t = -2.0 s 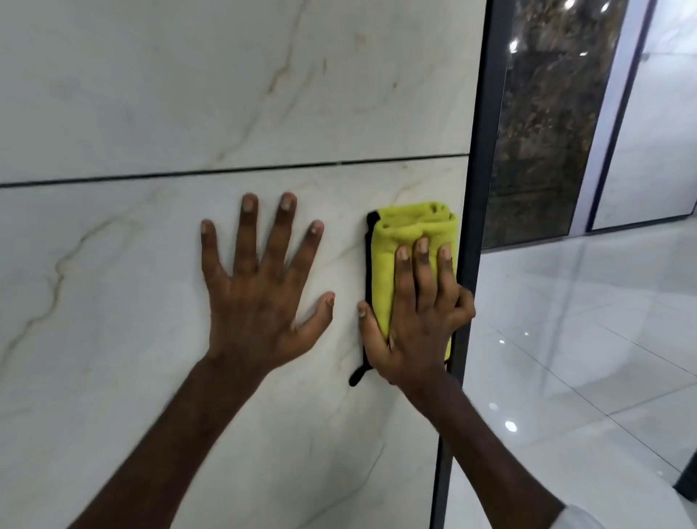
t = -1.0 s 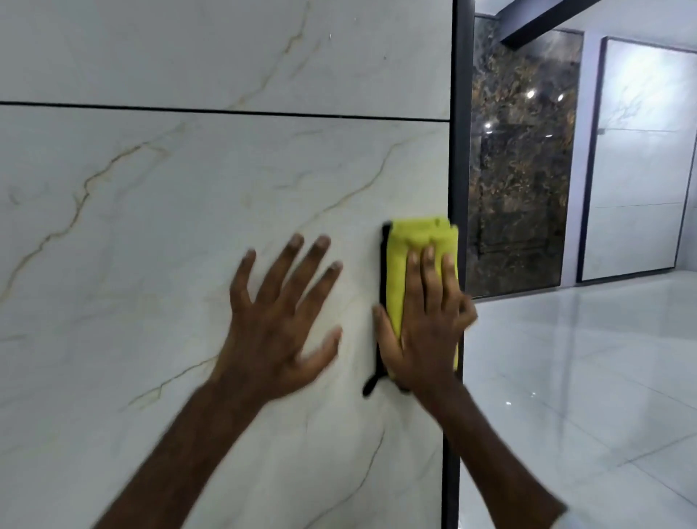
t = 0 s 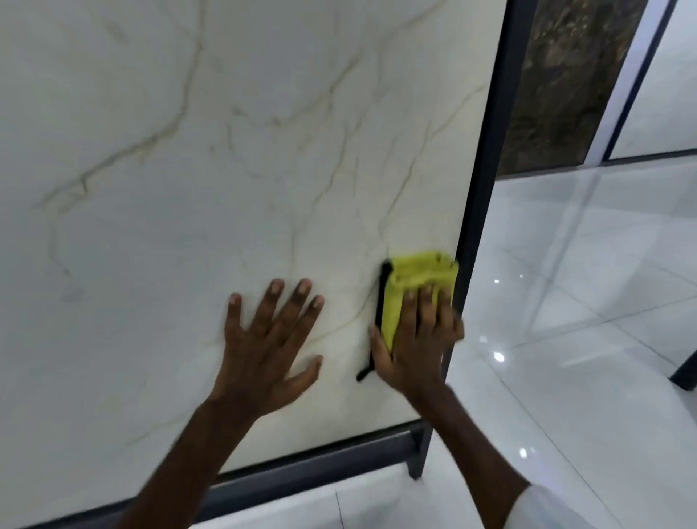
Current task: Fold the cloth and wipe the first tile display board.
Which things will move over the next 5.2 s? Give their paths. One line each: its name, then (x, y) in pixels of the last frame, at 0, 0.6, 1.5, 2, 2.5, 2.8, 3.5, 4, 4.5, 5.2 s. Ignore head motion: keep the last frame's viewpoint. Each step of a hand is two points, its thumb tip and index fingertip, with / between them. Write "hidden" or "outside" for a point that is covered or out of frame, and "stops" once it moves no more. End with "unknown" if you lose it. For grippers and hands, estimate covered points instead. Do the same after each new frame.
yellow-green folded cloth with black trim: (415, 313) (401, 394) (377, 196) (379, 83) (369, 97) outside outside (286, 300) (256, 195) (282, 403)
left hand: (315, 340)/(314, 284) (313, 341)/(304, 297) (282, 246)/(265, 184) (211, 52)/outside (205, 47)/outside outside outside (185, 294)/(149, 226) (188, 290)/(149, 222) (188, 399)/(167, 360)
right hand: (371, 323)/(409, 282) (363, 396)/(393, 369) (326, 201)/(371, 132) (316, 100)/outside (303, 86)/outside outside outside (250, 306)/(268, 257) (215, 240)/(240, 176) (248, 413)/(270, 381)

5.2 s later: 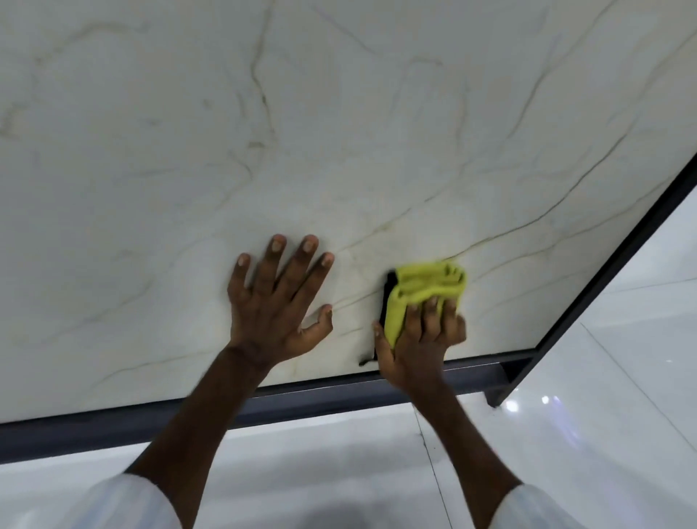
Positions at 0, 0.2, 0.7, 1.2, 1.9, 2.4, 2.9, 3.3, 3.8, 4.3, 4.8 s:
yellow-green folded cloth with black trim: (419, 312) (396, 354) (377, 349) outside hidden hidden (254, 11) hidden (282, 123) (293, 303) (272, 276)
left hand: (325, 297)/(321, 248) (324, 295)/(320, 248) (324, 296)/(322, 246) outside unknown
right hand: (375, 320)/(411, 287) (362, 358)/(388, 340) (341, 352)/(362, 326) outside unknown

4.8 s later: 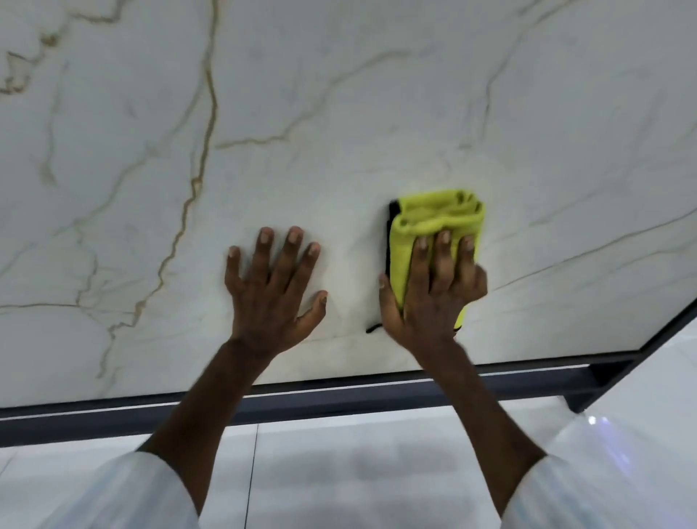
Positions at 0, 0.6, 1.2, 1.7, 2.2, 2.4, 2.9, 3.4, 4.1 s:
yellow-green folded cloth with black trim: (432, 263) (409, 193) (343, 289) (357, 221) (359, 131) outside outside outside outside
left hand: (319, 282)/(307, 236) (314, 287)/(306, 240) (248, 213)/(227, 144) (249, 215)/(228, 147) (195, 89)/outside outside outside outside outside
right hand: (385, 272)/(430, 231) (350, 214)/(398, 156) (308, 290)/(347, 256) (313, 216)/(361, 154) (304, 139)/(345, 38) outside outside outside outside

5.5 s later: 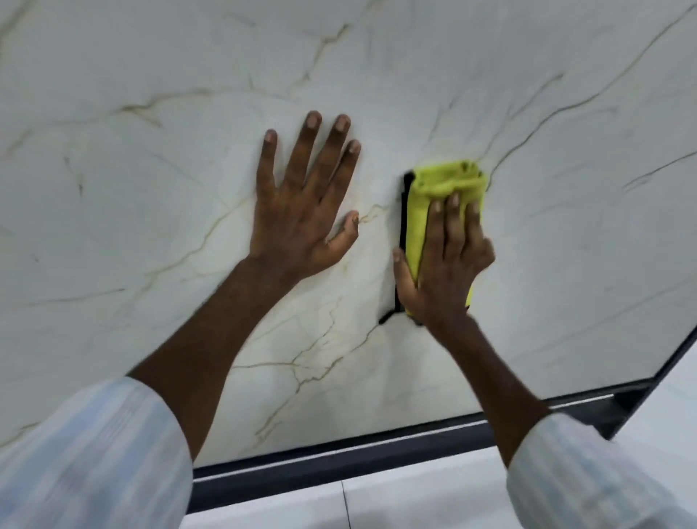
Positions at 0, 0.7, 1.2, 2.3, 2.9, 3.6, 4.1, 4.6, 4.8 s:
yellow-green folded cloth with black trim: (440, 240) (415, 309) (396, 313) (331, 434) (335, 361) (336, 208) (312, 120) outside (228, 70)
left hand: (348, 205)/(342, 133) (308, 326)/(301, 284) (311, 326)/(303, 284) (256, 356)/(243, 316) (242, 360)/(243, 314) (126, 166)/(83, 77) (127, 166)/(91, 81) (108, 172)/(73, 79) outside
right hand: (400, 254)/(440, 211) (380, 314)/(416, 283) (359, 326)/(392, 295) (304, 442)/(319, 416) (307, 358)/(337, 321) (301, 184)/(341, 116) (271, 118)/(311, 35) outside (188, 86)/outside

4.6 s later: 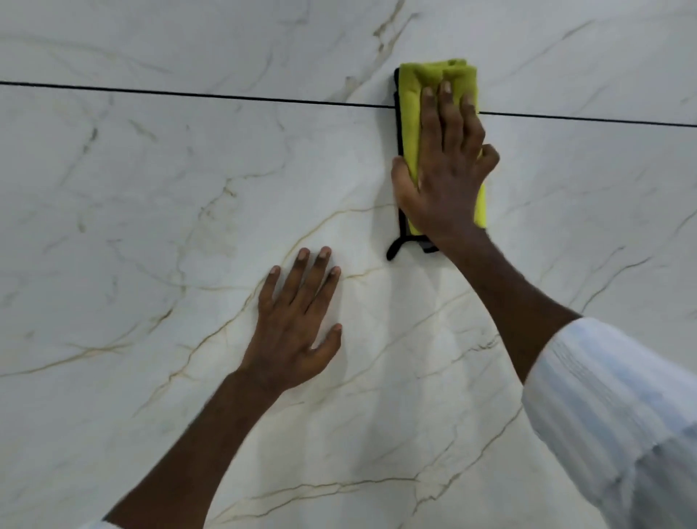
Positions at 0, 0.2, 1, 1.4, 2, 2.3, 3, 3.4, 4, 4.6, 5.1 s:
yellow-green folded cloth with black trim: (440, 154) (420, 254) (367, 241) (363, 319) (382, 354) (384, 474) outside (365, 491) (350, 476) (327, 517) (302, 479)
left hand: (331, 315)/(326, 260) (269, 275)/(258, 219) (254, 281)/(240, 223) (257, 283)/(239, 225) (291, 433)/(301, 377) (291, 432)/(300, 380) (257, 470)/(254, 416) (248, 478)/(244, 429) stops
right hand: (400, 170)/(433, 107) (384, 259)/(412, 205) (335, 221)/(371, 170) (339, 317)/(374, 281) (355, 355)/(393, 325) (358, 461)/(393, 432) outside/(383, 515) (332, 503)/(366, 478) (316, 483)/(353, 456) (292, 523)/(330, 500) (271, 485)/(302, 446)

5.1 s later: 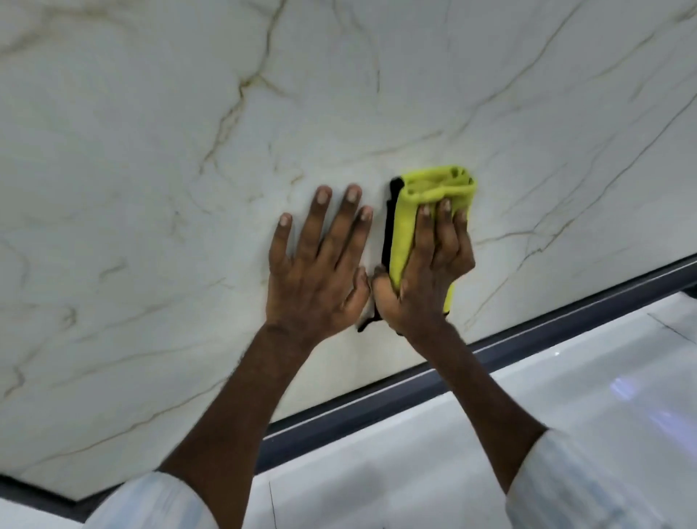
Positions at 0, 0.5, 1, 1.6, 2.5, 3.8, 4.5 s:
yellow-green folded cloth with black trim: (426, 245) (411, 292) (392, 17) outside outside outside (245, 158)
left hand: (357, 259)/(353, 201) (217, 23)/outside (207, 24)/outside unknown
right hand: (379, 266)/(423, 207) (371, 291)/(403, 238) (326, 27)/outside unknown

